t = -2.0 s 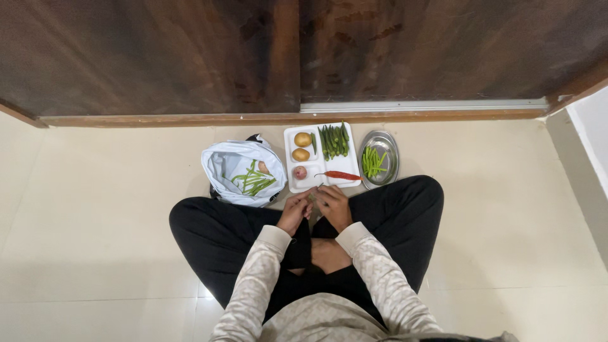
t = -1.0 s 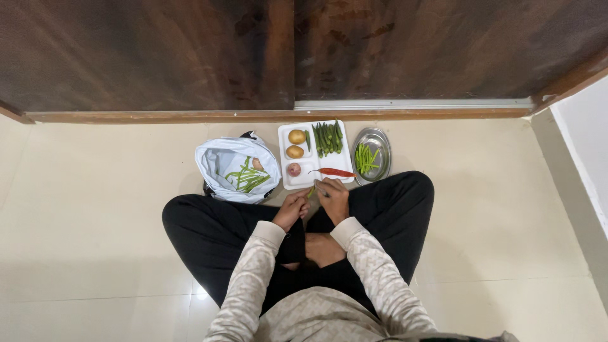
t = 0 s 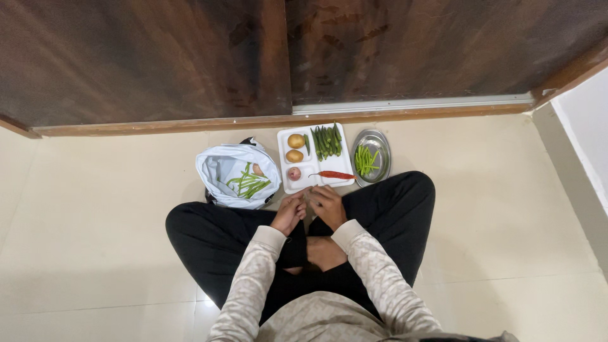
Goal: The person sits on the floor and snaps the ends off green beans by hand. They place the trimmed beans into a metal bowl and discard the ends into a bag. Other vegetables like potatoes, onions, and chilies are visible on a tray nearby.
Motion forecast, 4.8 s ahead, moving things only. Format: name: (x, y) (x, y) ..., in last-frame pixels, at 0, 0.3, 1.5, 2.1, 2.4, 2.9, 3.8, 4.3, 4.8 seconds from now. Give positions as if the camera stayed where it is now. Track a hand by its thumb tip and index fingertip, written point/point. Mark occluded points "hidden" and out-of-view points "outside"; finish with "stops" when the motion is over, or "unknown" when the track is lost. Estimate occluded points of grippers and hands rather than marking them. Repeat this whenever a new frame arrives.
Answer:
right hand: (312, 201)/(309, 192) (314, 200)/(311, 191) (318, 196)/(317, 187) (315, 200)/(312, 192) (319, 194)/(317, 185) stops

